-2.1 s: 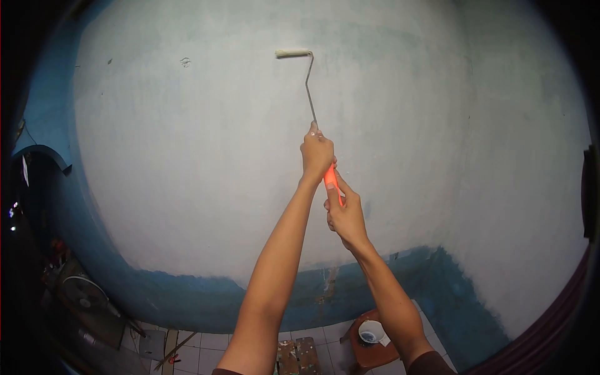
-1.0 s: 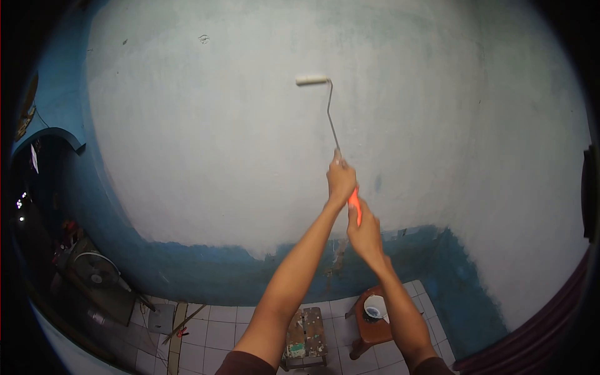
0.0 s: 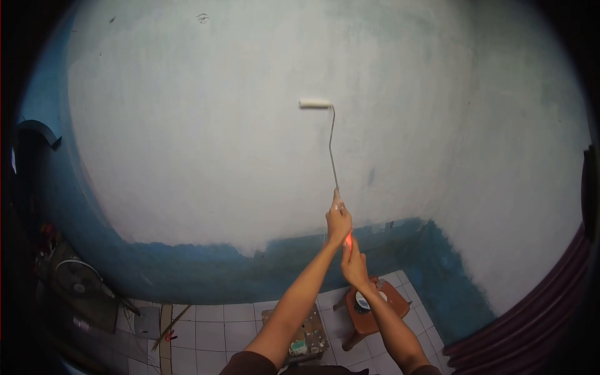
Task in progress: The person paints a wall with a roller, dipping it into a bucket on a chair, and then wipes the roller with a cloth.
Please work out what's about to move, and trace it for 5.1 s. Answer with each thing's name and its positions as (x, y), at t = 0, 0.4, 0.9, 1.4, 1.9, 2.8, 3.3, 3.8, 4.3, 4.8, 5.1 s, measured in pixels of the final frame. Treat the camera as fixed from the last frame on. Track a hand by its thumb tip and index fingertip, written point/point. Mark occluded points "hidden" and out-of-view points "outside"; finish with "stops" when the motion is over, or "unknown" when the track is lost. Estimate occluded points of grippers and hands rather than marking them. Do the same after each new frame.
paint roller with orange handle: (335, 173) (325, 217) (326, 230) (334, 202) (330, 219) (327, 225) (329, 226) (329, 219) (328, 246) (332, 236) (332, 241)
left hand: (341, 205)/(335, 189) (337, 250)/(334, 240) (341, 260)/(329, 249) (346, 231)/(334, 221) (341, 253)/(333, 246) (332, 245)/(324, 234) (334, 246)/(326, 234) (334, 239)/(325, 223) (332, 261)/(323, 249) (335, 248)/(328, 239) (337, 250)/(330, 241)
right hand: (346, 244)/(348, 236) (341, 288)/(344, 278) (348, 297)/(349, 287) (352, 271)/(354, 257) (344, 287)/(348, 276) (345, 298)/(350, 284) (347, 298)/(352, 285) (345, 291)/(350, 278) (346, 297)/(347, 290) (354, 289)/(355, 277) (354, 290)/(356, 278)

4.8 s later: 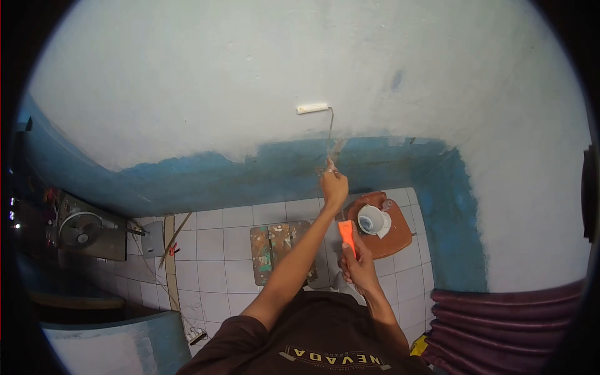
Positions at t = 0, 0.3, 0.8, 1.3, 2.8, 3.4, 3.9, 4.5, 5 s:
paint roller with orange handle: (329, 157) (329, 163) (332, 167) (333, 175) (339, 169) (344, 167) (348, 171) (342, 176) (332, 139)
left hand: (334, 171)/(325, 156) (336, 174)/(328, 159) (347, 193)/(338, 178) (341, 194)/(337, 180) (343, 181)/(345, 177) (347, 181)/(350, 181) (349, 181)/(351, 179) (344, 186)/(346, 185) (341, 187)/(335, 166)
right hand: (344, 246)/(351, 225) (344, 247)/(352, 225) (351, 243)/(354, 220) (346, 243)/(350, 222) (344, 229)/(352, 203) (350, 229)/(358, 204) (352, 228)/(362, 203) (342, 232)/(352, 208) (334, 253)/(346, 227)

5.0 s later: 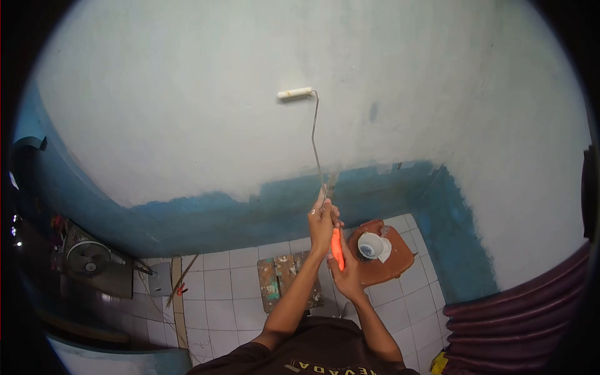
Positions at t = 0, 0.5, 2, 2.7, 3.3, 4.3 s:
paint roller with orange handle: (319, 164) (303, 111) (291, 10) outside (303, 2) outside
left hand: (330, 201)/(324, 186) (314, 152)/(308, 136) (308, 51)/(305, 36) outside (315, 39)/(310, 26) (322, 2)/outside
right hand: (330, 256)/(339, 235) (316, 205)/(323, 185) (305, 112)/(319, 86) outside (314, 99)/(331, 72) (328, 49)/(343, 25)

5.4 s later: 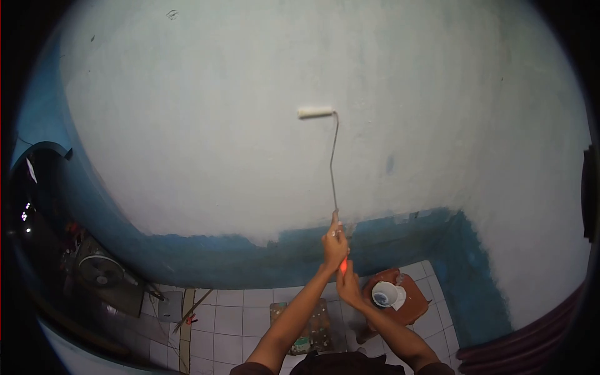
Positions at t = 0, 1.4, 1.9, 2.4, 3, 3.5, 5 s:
paint roller with orange handle: (333, 186) (331, 122) (331, 206) (332, 117) (316, 14) (326, 51) (321, 274)
left hand: (340, 225)/(336, 211) (340, 165)/(336, 149) (334, 247)/(330, 231) (336, 162)/(333, 144) (319, 35)/(317, 26) (332, 81)/(326, 69) (326, 306)/(330, 311)
right hand: (338, 270)/(344, 262) (339, 222)/(347, 218) (332, 288)/(337, 287) (335, 217)/(342, 216) (318, 83)/(326, 103) (332, 140)/(341, 151) (331, 340)/(335, 338)

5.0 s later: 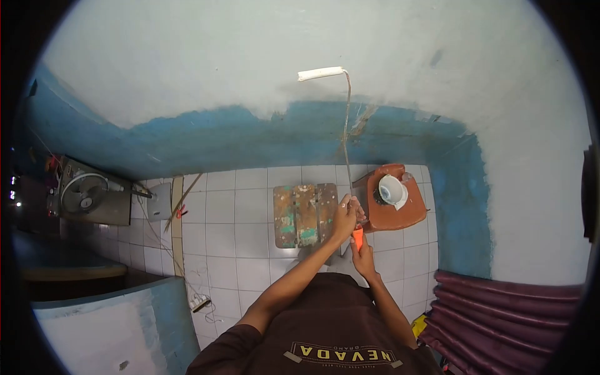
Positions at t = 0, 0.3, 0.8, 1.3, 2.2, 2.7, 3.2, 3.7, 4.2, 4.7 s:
paint roller with orange handle: (347, 157) (325, 168) (312, 188) (315, 203) stops
left hand: (355, 199)/(359, 205) (332, 209)/(335, 211) (319, 223)/(321, 221) (322, 241)/(318, 239) (321, 253)/(318, 249) (318, 254)/(316, 253) (314, 253)/(312, 250) (349, 260)/(350, 259) (399, 255)/(398, 255) (401, 232)/(398, 236)
right hand: (353, 240)/(356, 237) (332, 248)/(336, 248) (318, 258)/(320, 259) (317, 262)/(318, 263) (320, 257)/(316, 262) (320, 260)/(322, 260) (332, 269)/(335, 267) (378, 276)/(378, 274) (416, 293)/(411, 294) (416, 257)/(413, 258)

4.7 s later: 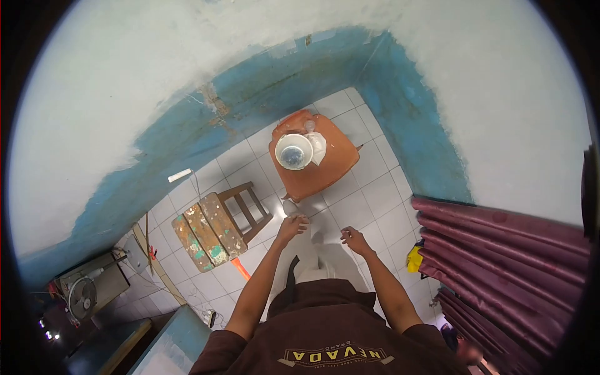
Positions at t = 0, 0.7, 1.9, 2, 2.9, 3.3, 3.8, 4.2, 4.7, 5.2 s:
plastic bag of white paint: (318, 147) (318, 147) (314, 148) (315, 147) (315, 141) (319, 141) (330, 144) (341, 148) (325, 173) (305, 203)
left hand: (302, 216)/(306, 217) (305, 173)/(309, 173) (321, 169)/(325, 171) (321, 170)/(325, 171) (318, 171)/(320, 170) (321, 167)/(323, 168) (321, 153)/(317, 151) (328, 133)/(329, 129) (323, 161)/(332, 165) (309, 192)/(322, 194)
right hand: (342, 231)/(341, 231) (338, 164)/(336, 162) (315, 143)/(312, 141) (316, 143)/(314, 141) (313, 140)/(315, 142) (328, 143)/(330, 145) (339, 149)/(342, 148) (350, 154)/(353, 149) (321, 152)/(326, 152) (288, 168)/(291, 171)

